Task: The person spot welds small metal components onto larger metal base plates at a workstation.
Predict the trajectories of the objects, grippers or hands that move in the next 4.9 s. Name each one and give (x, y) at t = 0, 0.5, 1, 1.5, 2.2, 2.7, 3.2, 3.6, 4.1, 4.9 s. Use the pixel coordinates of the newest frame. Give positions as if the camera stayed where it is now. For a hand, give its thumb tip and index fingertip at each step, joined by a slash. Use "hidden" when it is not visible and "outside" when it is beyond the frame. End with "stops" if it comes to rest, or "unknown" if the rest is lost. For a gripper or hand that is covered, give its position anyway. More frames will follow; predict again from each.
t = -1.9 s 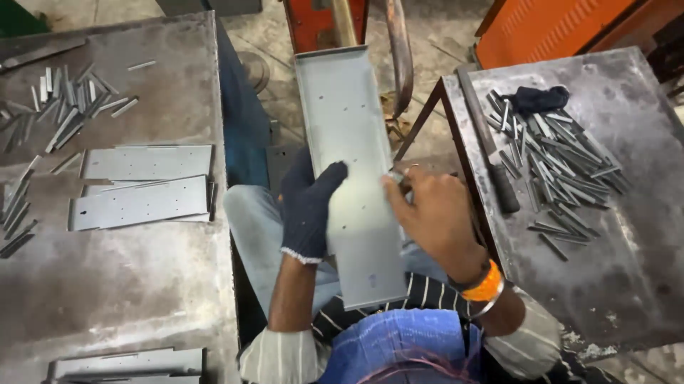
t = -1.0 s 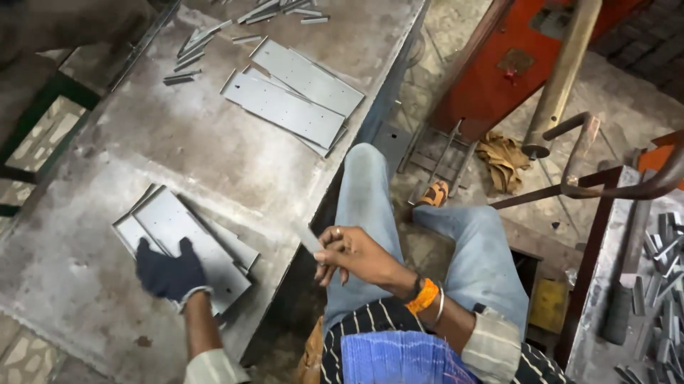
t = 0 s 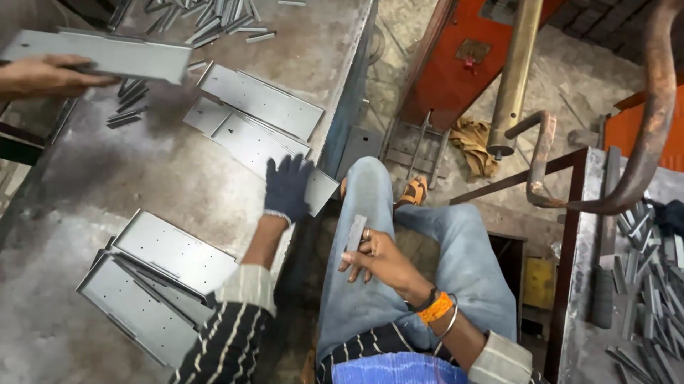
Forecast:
grey metal base plate: (273, 160) (279, 173) (251, 142) (427, 245) (489, 273) (494, 270) (495, 249) (497, 248) (506, 257) (543, 256)
small flat metal bar: (355, 236) (369, 231) (380, 223) (491, 249) hidden hidden (499, 259) (494, 253) (529, 251) (561, 258)
thin metal channel strip: hidden hidden hidden hidden hidden hidden hidden hidden (525, 231) (559, 224)
left hand: (310, 207)/(311, 163) (279, 195)/(301, 162) (228, 118)/(233, 134) (411, 208)/(417, 202) (453, 221)/(460, 221) (462, 225)/(460, 214) (465, 241)/(464, 237) (470, 245)/(468, 243) (470, 247)/(468, 233) (505, 241)/(494, 216)
right hand: (346, 255)/(348, 245) (360, 252)/(361, 243) (371, 234)/(369, 236) (487, 246)/(479, 237) (605, 270)/(623, 273) (620, 278)/(633, 288) (481, 261)/(495, 250) (495, 256)/(497, 244) (522, 251)/(540, 231) (549, 244)/(559, 225)

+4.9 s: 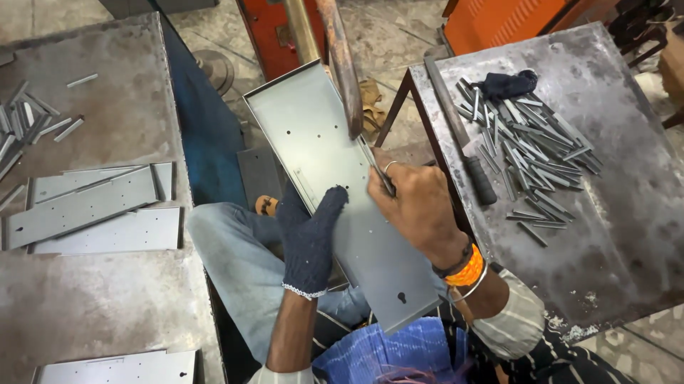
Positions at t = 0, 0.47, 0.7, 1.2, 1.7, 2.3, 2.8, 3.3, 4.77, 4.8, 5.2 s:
grey metal base plate: (342, 194) (349, 206) (352, 190) (323, 150) (331, 184) (199, 295) outside outside outside outside hidden
grey metal base plate: (115, 233) (115, 233) (115, 233) (115, 233) (115, 233) (115, 233) (115, 233) (123, 238) (249, 221) (263, 223) (360, 212)
small flat metal bar: (385, 179) (384, 181) (388, 166) (380, 163) (389, 202) (224, 268) (209, 321) (246, 281) (309, 192) (320, 192) (331, 194)
thin metal channel strip: (368, 154) (369, 160) (371, 142) (351, 111) hidden hidden hidden hidden hidden hidden hidden
left hand: (339, 192)/(326, 175) (339, 191)/(331, 177) (338, 173)/(325, 156) (311, 130)/(304, 115) (321, 171)/(316, 154) (183, 296)/(176, 291) outside (221, 232)/(192, 226) (223, 204)/(226, 197) (237, 204)/(239, 196) (336, 192)/(334, 182)
right hand: (368, 174)/(370, 154) (367, 175)/(384, 183) (375, 162)/(386, 158) (376, 171)/(386, 160) (384, 204)/(398, 205) (231, 278)/(256, 269) (217, 318)/(225, 313) (250, 280)/(257, 280) (320, 196)/(316, 194) (327, 196)/(324, 193) (461, 171)/(471, 175)

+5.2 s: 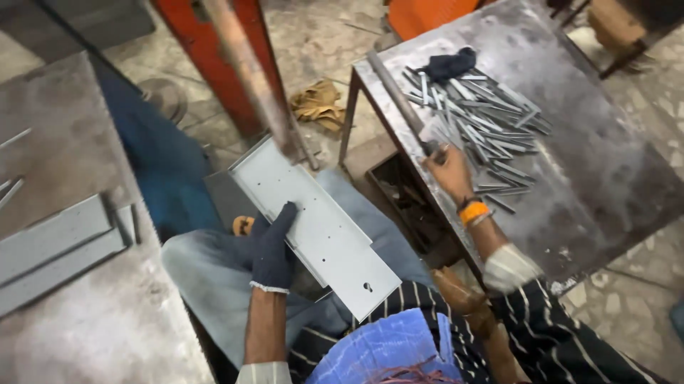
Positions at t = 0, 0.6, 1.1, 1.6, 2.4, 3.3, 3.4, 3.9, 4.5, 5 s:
grey metal base plate: (315, 227) (313, 217) (280, 230) (266, 235) (220, 247) (202, 266) (201, 256) (163, 219) (143, 249) outside
small flat metal bar: (287, 211) (304, 213) (321, 215) (314, 234) (330, 202) (332, 195) (330, 188) (327, 182) (326, 196) (247, 286)
thin metal channel strip: hidden hidden hidden hidden (306, 176) (312, 173) (306, 164) (284, 133) hidden hidden
left hand: (290, 209)/(289, 199) (296, 217)/(288, 202) (292, 228)/(292, 217) (294, 232)/(294, 224) (286, 225)/(267, 203) (277, 217)/(262, 192) (278, 207)/(264, 187) (253, 167)/(238, 142) (255, 178)/(244, 156) (189, 274)/(170, 260)
right hand: (421, 161)/(431, 162) (395, 169)/(397, 169) (315, 224)/(322, 211) (307, 229)/(300, 214) (314, 198)/(332, 202) (313, 191)/(338, 201) (312, 183)/(339, 191) (314, 184)/(320, 173) (317, 195)/(328, 191) (218, 240)/(247, 237)

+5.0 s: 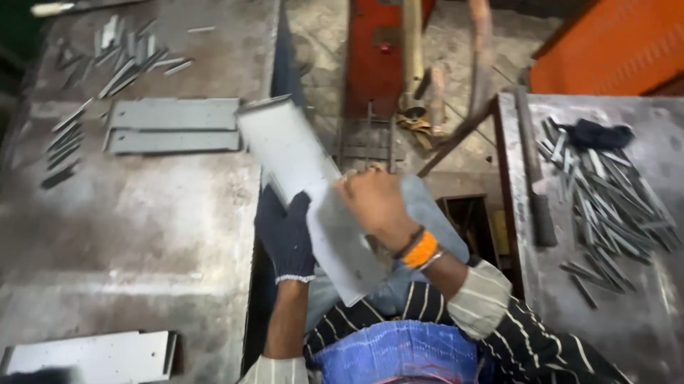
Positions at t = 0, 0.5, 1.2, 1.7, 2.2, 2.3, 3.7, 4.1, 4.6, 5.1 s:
grey metal base plate: (310, 197) (115, 320) (67, 288) (67, 288) hidden hidden hidden hidden hidden hidden
grey metal base plate: (173, 141) (173, 141) (172, 134) (168, 133) (180, 194) (180, 195) (448, 228) (450, 222) (439, 222) (419, 206)
small flat metal bar: (352, 233) (258, 266) (284, 223) (289, 228) (297, 231) (298, 230) hidden hidden hidden (440, 225)
left hand: (309, 197)/(297, 178) (121, 322)/(113, 318) (219, 157)/(203, 127) (215, 173)/(197, 159) (205, 226)/(199, 169) (201, 226)/(207, 174) (424, 202)/(423, 195) (421, 199)/(421, 192) (408, 194)/(410, 189) (401, 204)/(401, 199)
right hand: (337, 182)/(357, 193) (268, 271)/(284, 268) (289, 226)/(296, 232) (293, 231)/(300, 238) (299, 231)/(306, 238) (301, 230)/(309, 239) (545, 196)/(552, 203) (553, 195)/(562, 199) (563, 195)/(569, 203) (434, 222)/(440, 218)

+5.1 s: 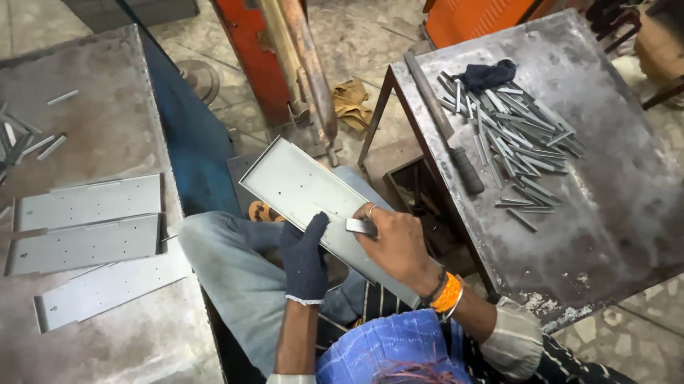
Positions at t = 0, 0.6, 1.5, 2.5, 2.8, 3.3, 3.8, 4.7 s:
grey metal base plate: (329, 219) (313, 216) (306, 205) (313, 218) (294, 174) (289, 170) (269, 189) outside
small flat metal bar: (360, 226) (322, 213) (358, 182) (361, 183) (358, 173) (352, 168) (346, 182) (189, 324)
thin metal channel strip: hidden hidden (342, 156) (345, 159) (329, 131) hidden hidden hidden
left hand: (320, 218)/(320, 212) (316, 220)/(312, 211) (314, 196)/(303, 183) (311, 193)/(302, 176) (293, 150)/(285, 131) (285, 142)/(283, 127) (274, 166)/(269, 151) outside
right hand: (354, 226)/(359, 219) (327, 227)/(322, 210) (344, 174)/(358, 180) (342, 174)/(368, 189) (345, 175)/(348, 147) (343, 172)/(357, 170) (328, 182)/(353, 187) (197, 328)/(215, 321)

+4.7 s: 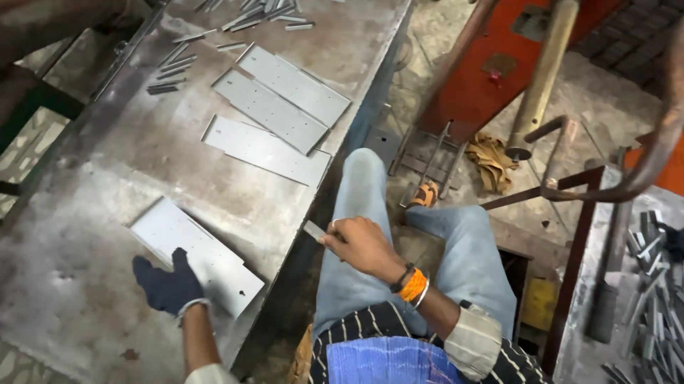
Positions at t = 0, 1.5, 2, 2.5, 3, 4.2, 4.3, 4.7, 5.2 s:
grey metal base plate: (267, 149) (254, 153) (347, 200) (457, 250) (479, 269) (466, 237) (467, 235) (472, 243) (505, 234)
small flat metal bar: (316, 231) (362, 219) (403, 191) (557, 263) (624, 302) (495, 246) (492, 247) (530, 259) (562, 260)
thin metal channel strip: hidden hidden hidden hidden hidden hidden hidden (527, 235) (565, 227)
left hand: (180, 252)/(140, 259) (275, 168)/(241, 137) (338, 160)/(342, 157) (464, 217)/(468, 213) (491, 234)/(492, 232) (468, 241)/(470, 232) (468, 238)/(468, 232) (473, 241)/(467, 229) (521, 241)/(510, 215)
right hand: (321, 240)/(332, 245) (362, 224)/(367, 233) (407, 193)/(404, 190) (558, 265)/(558, 260) (619, 303)/(633, 307) (498, 249)/(501, 246) (488, 254)/(495, 246) (523, 252)/(541, 236) (555, 249)/(561, 264)

